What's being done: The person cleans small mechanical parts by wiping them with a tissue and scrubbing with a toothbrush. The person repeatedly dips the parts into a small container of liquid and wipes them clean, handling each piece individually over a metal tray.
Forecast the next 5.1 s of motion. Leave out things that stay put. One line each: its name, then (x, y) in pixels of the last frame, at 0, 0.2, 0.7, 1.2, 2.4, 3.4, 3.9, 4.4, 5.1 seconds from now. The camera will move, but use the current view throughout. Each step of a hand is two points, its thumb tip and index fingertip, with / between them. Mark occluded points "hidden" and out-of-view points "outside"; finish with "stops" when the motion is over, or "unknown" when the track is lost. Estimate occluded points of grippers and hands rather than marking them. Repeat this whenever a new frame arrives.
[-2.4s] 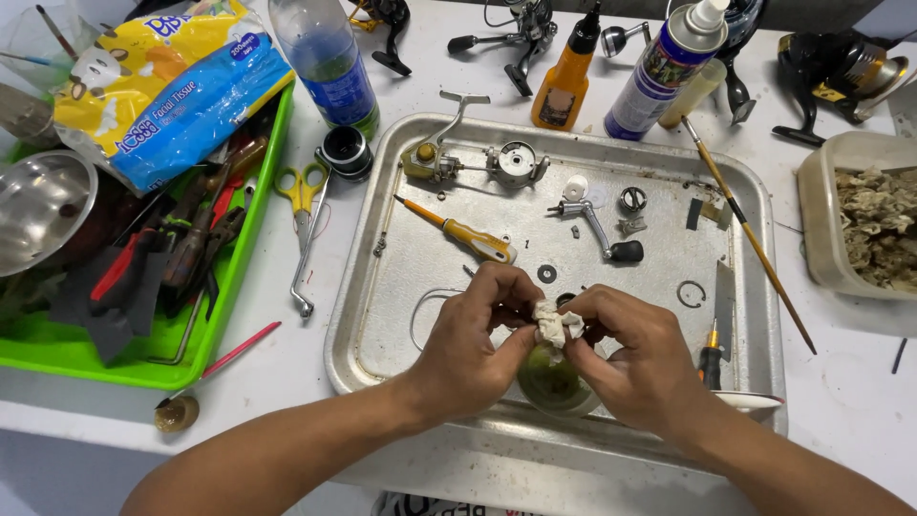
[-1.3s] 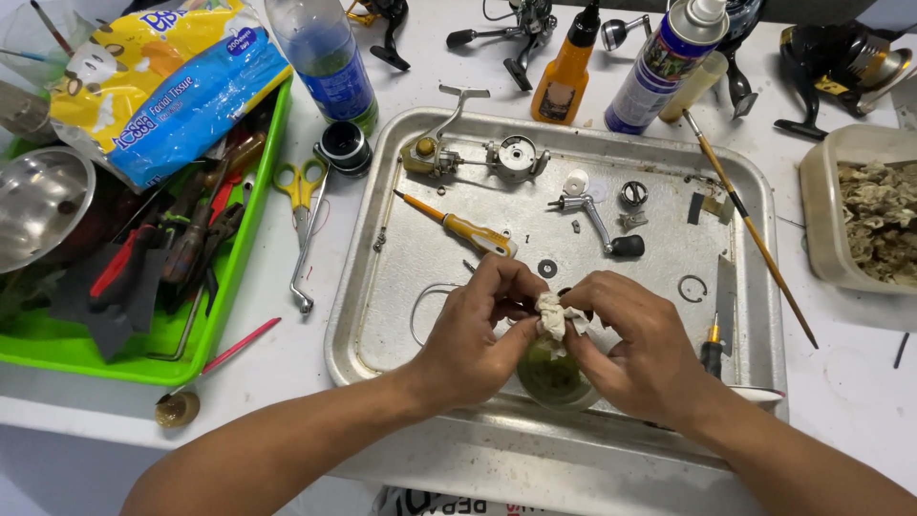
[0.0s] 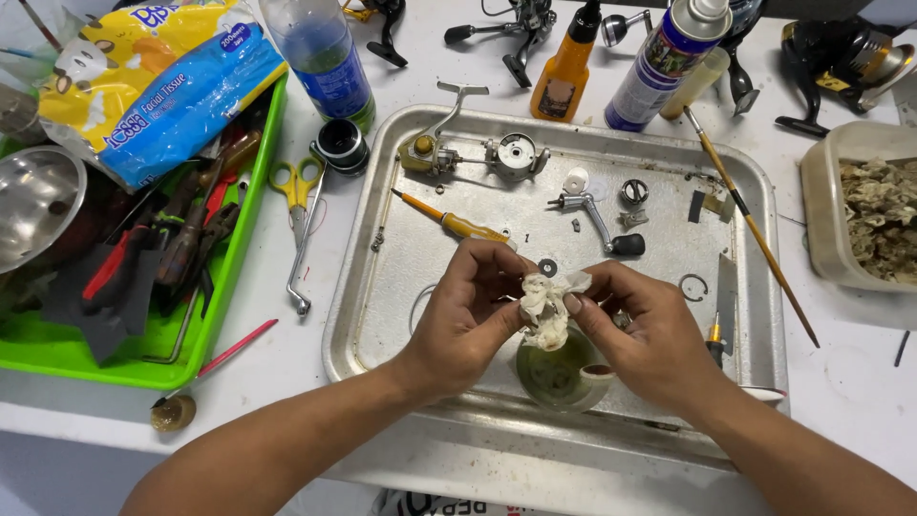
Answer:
crumpled white tissue: (547, 307) (553, 303) (545, 312) (555, 303) (548, 311) (526, 340) (505, 302) (498, 288) (477, 279)
small flat metal plate: hidden hidden hidden hidden (574, 297) (587, 296) (667, 220) stops
left hand: (529, 302)/(515, 268) (536, 311)/(522, 271) (536, 306)/(538, 282) (546, 317)/(538, 292) (540, 319)/(549, 285) (555, 339)/(553, 287) (504, 316)/(525, 272) (500, 296)/(518, 263) (507, 271)/(510, 258)
right hand: (575, 300)/(568, 296) (605, 305)/(631, 295) (558, 330)/(563, 309) (551, 328)/(566, 306) (587, 293)/(575, 289) (601, 310)/(591, 304) (671, 219)/(683, 221) (610, 343)/(604, 326) (550, 381)/(555, 352)

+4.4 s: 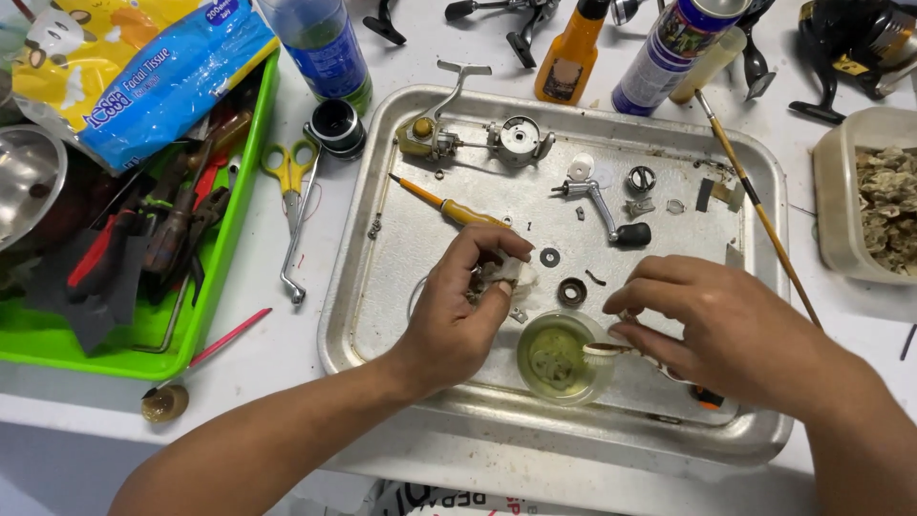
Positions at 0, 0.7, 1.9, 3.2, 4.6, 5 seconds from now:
crumpled white tissue: (502, 278) (479, 269) (461, 285) (510, 343) (556, 302) (561, 315)
round silver metal disc: hidden hidden (565, 360) (559, 341) (580, 293) hidden
left hand: (503, 287)/(523, 253) (511, 261)/(515, 247) (475, 280)/(489, 265) (546, 344)/(539, 349) (524, 316)/(549, 242) (553, 324)/(550, 300)
right hand: (614, 336)/(609, 318) (553, 373)/(558, 344) (557, 357)/(573, 353) (569, 338)/(551, 342) (594, 299)/(592, 295) (576, 326)/(568, 319)

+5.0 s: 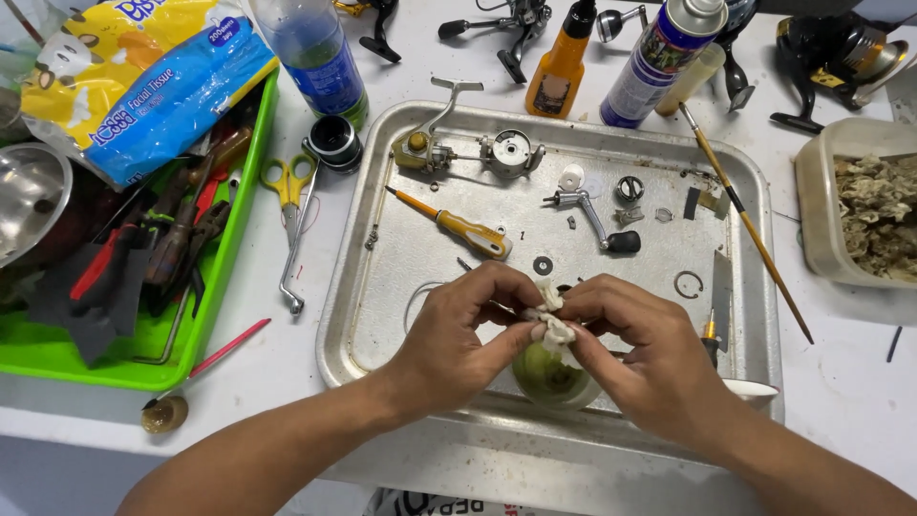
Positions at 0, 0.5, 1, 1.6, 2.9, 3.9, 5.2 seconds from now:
crumpled white tissue: (550, 320) (561, 312) (562, 325) (560, 331) (566, 306) (538, 347) (496, 330)
round silver metal disc: hidden hidden hidden hidden hidden (577, 302) (532, 279)
left hand: (542, 329)/(539, 306) (543, 330)/(543, 294) (545, 332)/(535, 326) (529, 339)/(539, 328) (533, 318)/(545, 284) (531, 316)/(526, 319) (521, 286)/(517, 291)
right hand: (565, 331)/(558, 324) (571, 339)/(566, 321) (567, 344)/(574, 354) (582, 341)/(564, 323) (602, 328)/(607, 299) (597, 298)/(596, 305) (691, 222)/(699, 187)

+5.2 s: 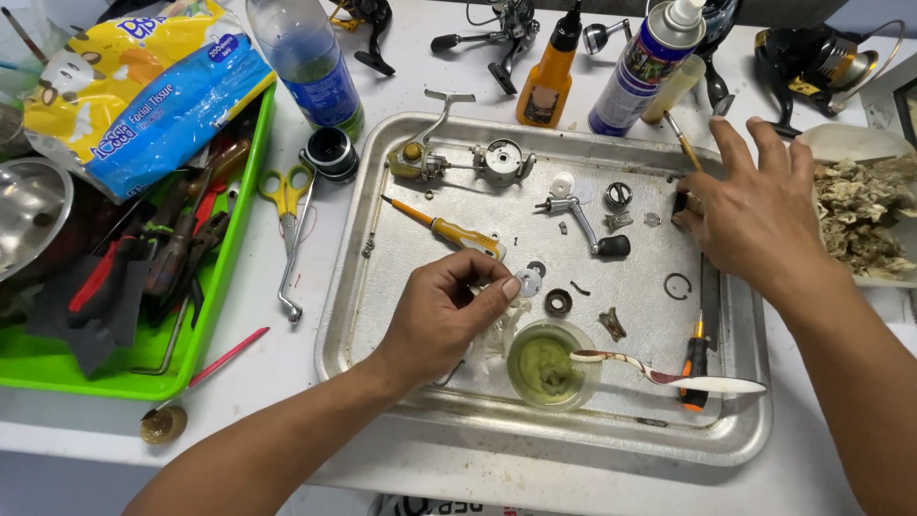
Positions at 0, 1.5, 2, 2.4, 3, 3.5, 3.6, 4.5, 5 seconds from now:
crumpled white tissue: (491, 333) (497, 333) (497, 336) (498, 337) (503, 359) (507, 370) (507, 371) (517, 346) (517, 348)
round silver metal disc: (526, 282) (528, 285) (529, 287) (531, 290) (545, 308) (553, 324) (554, 326) (556, 352) (556, 346)
black sandpaper strip: (679, 205) (668, 206) (673, 211) (655, 239) (577, 336) (563, 321) (560, 324) hidden hidden
left hand: (516, 289)/(511, 293) (518, 288)/(513, 298) (519, 290)/(514, 299) (520, 292)/(516, 301) (535, 313)/(529, 320) (543, 322)/(537, 331) (544, 326)/(541, 329) (553, 356)/(555, 343) (553, 349)/(551, 342)
right hand: (679, 226)/(686, 191) (689, 209)/(697, 202) (696, 217)/(702, 207) (680, 245)/(668, 234) (597, 334)/(585, 314) (573, 325)/(556, 297) (565, 331)/(562, 308) (558, 348)/(570, 349) (559, 345)/(563, 349)

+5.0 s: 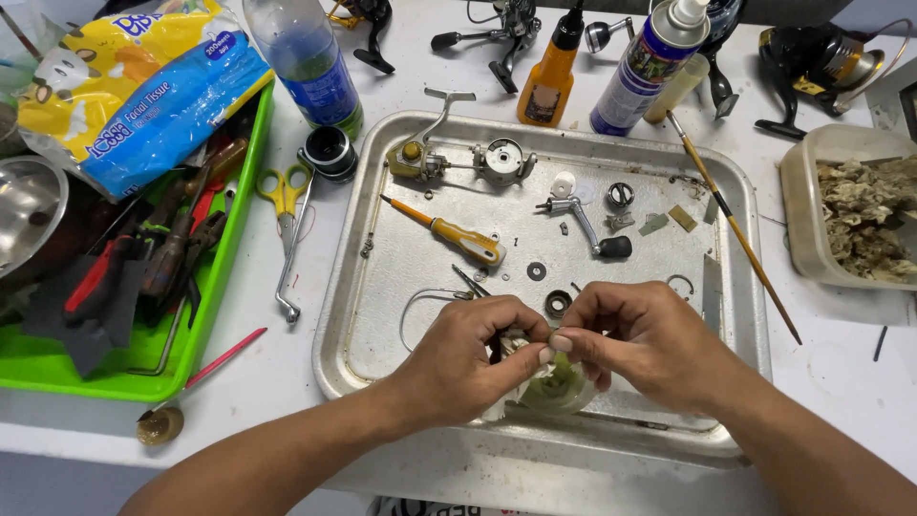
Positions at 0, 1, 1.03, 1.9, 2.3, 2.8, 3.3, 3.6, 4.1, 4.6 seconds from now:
crumpled white tissue: (514, 351) (491, 351) (491, 351) (498, 351) (498, 349) (502, 351) (502, 354) stops
round silver metal disc: (553, 350) (549, 329) (549, 330) (550, 344) (552, 342) (558, 344) (556, 348) (556, 343) (555, 347) (556, 354)
left hand: (550, 352)/(549, 345) (537, 333)/(537, 342) (537, 335)/(537, 344) (542, 352)/(543, 360) (543, 349)/(546, 358) (544, 352)/(549, 361) (548, 361)/(549, 366) (544, 351)/(550, 357) (546, 353)/(551, 360) (546, 359)/(552, 362)
right hand: (556, 349)/(561, 352) (577, 332)/(553, 293) (575, 335)/(554, 304) (551, 343)/(562, 357) (555, 342)/(565, 354) (560, 345)/(566, 357) (557, 350)/(568, 364) (558, 346)/(565, 360) (555, 342)/(561, 361) (556, 364)/(569, 380)

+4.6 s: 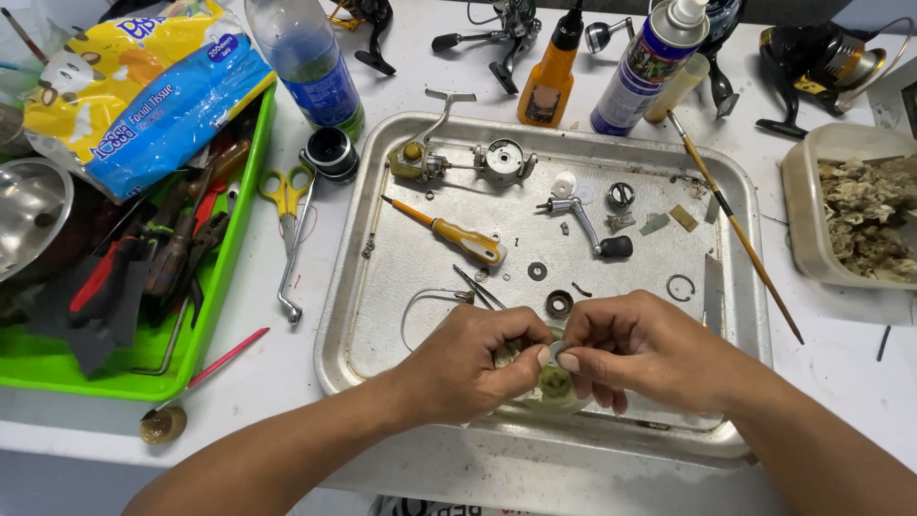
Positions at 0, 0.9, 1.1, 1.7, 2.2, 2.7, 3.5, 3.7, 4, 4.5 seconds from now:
round silver metal disc: (556, 353) (549, 358) (551, 358) (551, 372) (550, 375) (551, 374) (545, 340) stops
left hand: (546, 358)/(552, 361) (538, 362)/(533, 375) (539, 364)/(535, 376) (534, 372)/(534, 386) (539, 374)/(536, 384) (540, 374)/(533, 384) (532, 345)/(528, 348) (535, 345)/(531, 350) (538, 350)/(536, 353) (545, 350)/(544, 356)
right hand: (556, 363)/(569, 379) (547, 362)/(561, 384) (547, 373)/(563, 382) (550, 377)/(569, 396) (557, 385)/(575, 396) (550, 377)/(575, 399) (562, 353)/(562, 346) (547, 350)/(547, 365) (550, 353)/(555, 370) (550, 343)/(556, 367)

